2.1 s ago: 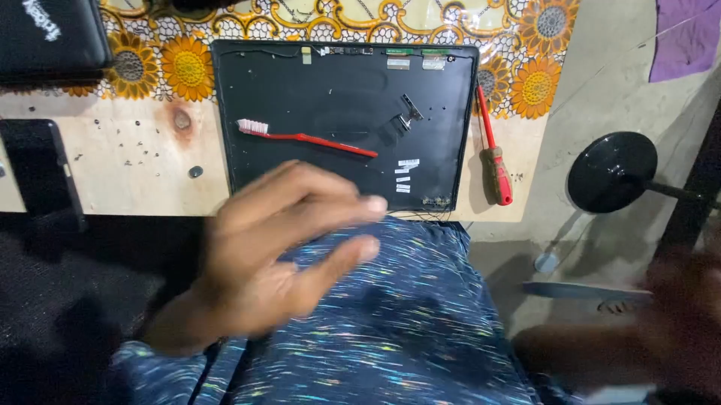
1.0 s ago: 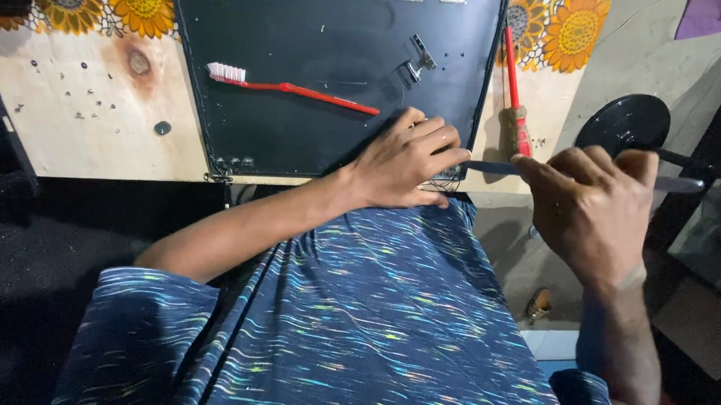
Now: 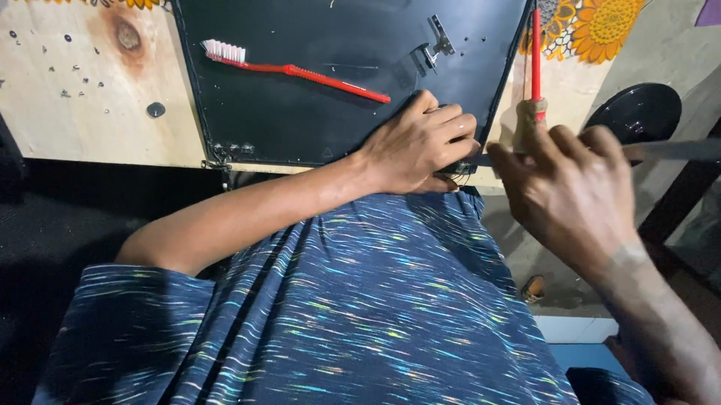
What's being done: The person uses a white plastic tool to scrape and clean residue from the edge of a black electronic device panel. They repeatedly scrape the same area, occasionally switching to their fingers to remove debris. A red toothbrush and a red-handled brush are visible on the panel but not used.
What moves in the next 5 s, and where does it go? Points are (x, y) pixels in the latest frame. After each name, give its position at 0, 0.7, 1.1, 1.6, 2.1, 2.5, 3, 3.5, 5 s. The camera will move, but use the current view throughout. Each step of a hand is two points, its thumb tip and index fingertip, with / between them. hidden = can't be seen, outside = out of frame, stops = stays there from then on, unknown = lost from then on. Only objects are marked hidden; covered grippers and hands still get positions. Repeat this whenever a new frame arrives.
silver table knife: (603, 154) (583, 171) (588, 168) (577, 162) (578, 168) (558, 164) (547, 164) (562, 80) (528, 152)
red-handled screwdriver: (536, 90) (536, 90) (536, 90) (536, 90) (536, 90) (536, 90) (536, 90) (544, 22) (549, 23)
left hand: (455, 187)/(463, 144) (455, 186)/(463, 143) (450, 187)/(462, 143) (454, 189)/(458, 143) (456, 184)/(460, 142) (457, 196)/(455, 143) (453, 193)/(478, 116) (451, 198)/(458, 124) (424, 180)/(425, 152)
right hand: (516, 153)/(504, 146) (514, 153)/(515, 174) (517, 161)/(507, 167) (513, 158)/(504, 166) (503, 162)/(506, 154) (488, 158)/(491, 164) (498, 151)/(529, 127) (522, 56)/(541, 51) (460, 156)/(462, 164)

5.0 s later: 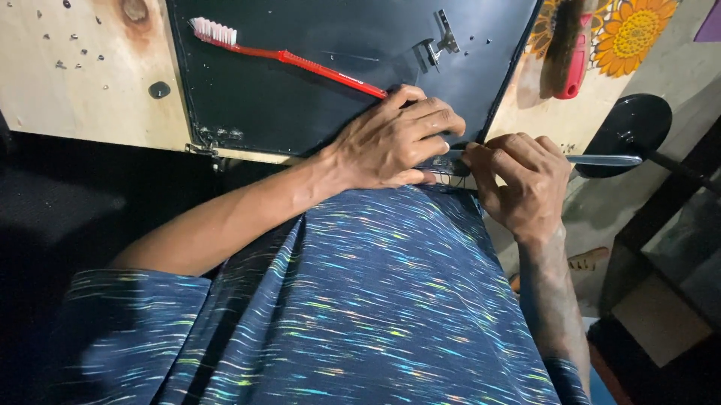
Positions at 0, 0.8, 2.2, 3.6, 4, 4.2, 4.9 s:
left hand: (434, 178)/(438, 150) (434, 174)/(423, 158) (436, 175)/(424, 156) (442, 175)/(437, 149) (440, 171)/(432, 154) (440, 169)/(430, 155) (439, 175)/(443, 141)
right hand: (473, 157)/(474, 165) (470, 155)/(472, 165) (474, 153)/(471, 164) (481, 152)/(478, 166) (478, 153)/(474, 167) (476, 155)/(474, 167) (487, 149)/(473, 158)

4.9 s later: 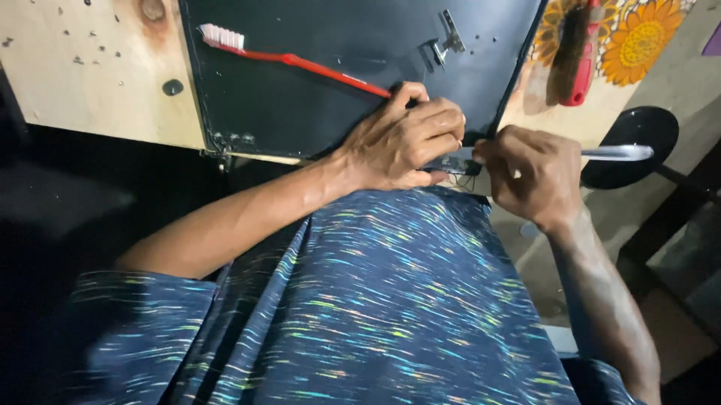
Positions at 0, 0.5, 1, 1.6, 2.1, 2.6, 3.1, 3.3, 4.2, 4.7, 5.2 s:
silver table knife: (550, 153) (557, 151) (555, 151) (552, 155) (558, 148) (559, 143) (551, 142) (552, 131) (554, 115) (575, 166) (540, 200)
left hand: (444, 175)/(449, 140) (439, 170)/(444, 142) (444, 169)/(433, 157) (445, 171)/(447, 142) (441, 167)/(445, 142) (438, 163)/(438, 147) (458, 173)/(443, 138) (456, 174)/(441, 140) (451, 169)/(429, 151) (452, 179)/(462, 132) (455, 179)/(445, 154)
right hand: (493, 149)/(480, 158) (496, 146)/(480, 156) (486, 156)/(484, 170) (489, 149)/(481, 162) (490, 140)/(481, 154) (494, 147)/(477, 160) (490, 142)/(478, 150) (480, 142)/(475, 151) (480, 144)/(492, 153) (521, 143)/(526, 148) (499, 178)/(505, 177)

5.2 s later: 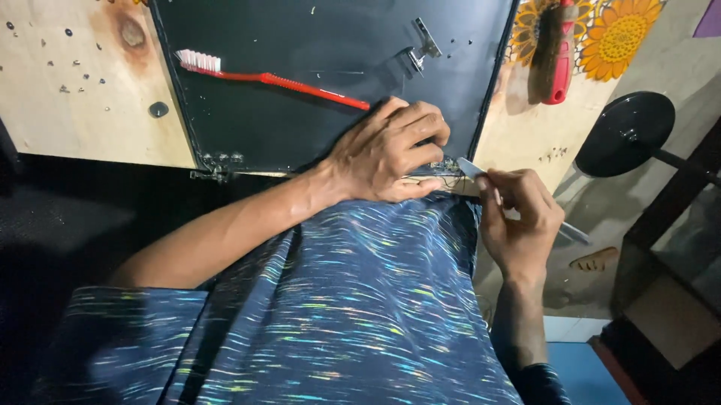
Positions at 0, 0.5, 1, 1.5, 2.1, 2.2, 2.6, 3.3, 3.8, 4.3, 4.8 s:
silver table knife: (523, 200) (549, 157) (551, 139) (549, 138) (540, 123) (540, 122) (544, 131) (544, 132) (545, 122) (582, 166) (546, 180)
left hand: (439, 182)/(427, 159) (422, 156)/(442, 147) (432, 195)/(447, 146) (446, 180)/(443, 152) (439, 169)/(444, 149) (438, 172)/(444, 150) (441, 170)/(445, 144) (443, 170)/(444, 149) (440, 174)/(450, 150) (443, 178)/(460, 136) (439, 169)/(439, 160)
right hand: (483, 180)/(488, 178) (477, 146)/(472, 157) (467, 140)/(472, 154) (467, 143)/(472, 153) (464, 142)/(474, 156) (457, 142)/(467, 152) (461, 137)/(469, 147) (470, 142)/(473, 163) (466, 143)/(475, 162) (516, 143)/(530, 149) (516, 152)/(526, 150)

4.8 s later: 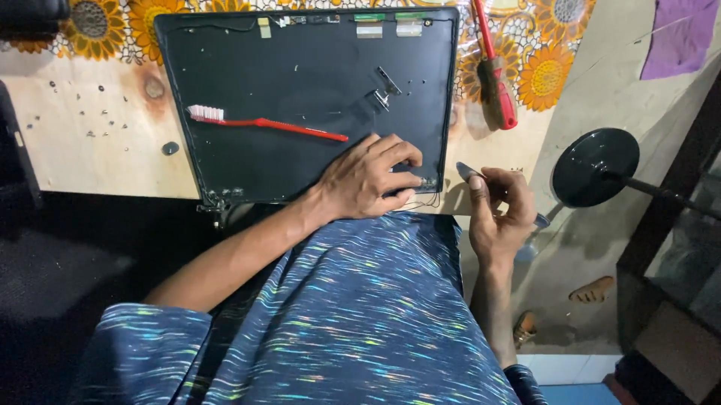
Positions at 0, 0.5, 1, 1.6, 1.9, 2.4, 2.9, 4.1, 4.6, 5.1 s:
silver table knife: (502, 196) (517, 226) (505, 231) (482, 230) (484, 230) (488, 228) (487, 232) (493, 234) (489, 233) (512, 223)
left hand: (411, 192)/(410, 183) (425, 194)/(427, 175) (431, 191)/(427, 177) (433, 189)/(424, 178) (433, 186)/(424, 177) (433, 189)/(426, 175) (433, 191)/(427, 175) (435, 192)/(425, 173) stops
right hand: (475, 173)/(483, 171) (463, 197)/(464, 191) (455, 203)/(454, 197) (449, 210)/(452, 202) (454, 208)/(453, 206) (455, 207)/(452, 207) (449, 209)/(450, 203) (452, 211)/(453, 205) (451, 207)/(453, 202) (470, 194)/(461, 192)

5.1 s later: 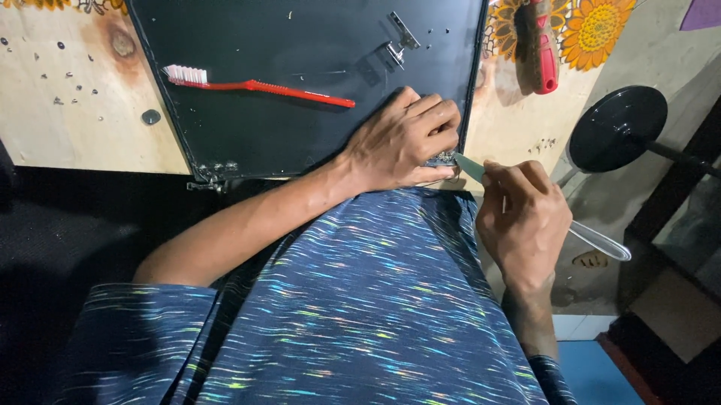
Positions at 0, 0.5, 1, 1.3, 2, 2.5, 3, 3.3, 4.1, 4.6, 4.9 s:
silver table knife: (541, 207) (562, 196) (572, 174) (559, 177) (535, 179) (531, 195) (514, 195) (514, 199) (509, 203) (503, 209) (503, 207)
right hand: (494, 172)/(484, 169) (492, 161)/(475, 160) (489, 163)/(478, 168) (490, 160)/(481, 164) (484, 162)/(471, 163) (480, 176)/(466, 171) (474, 168)/(469, 171) (467, 174)/(466, 173) (463, 172)/(462, 175) stops

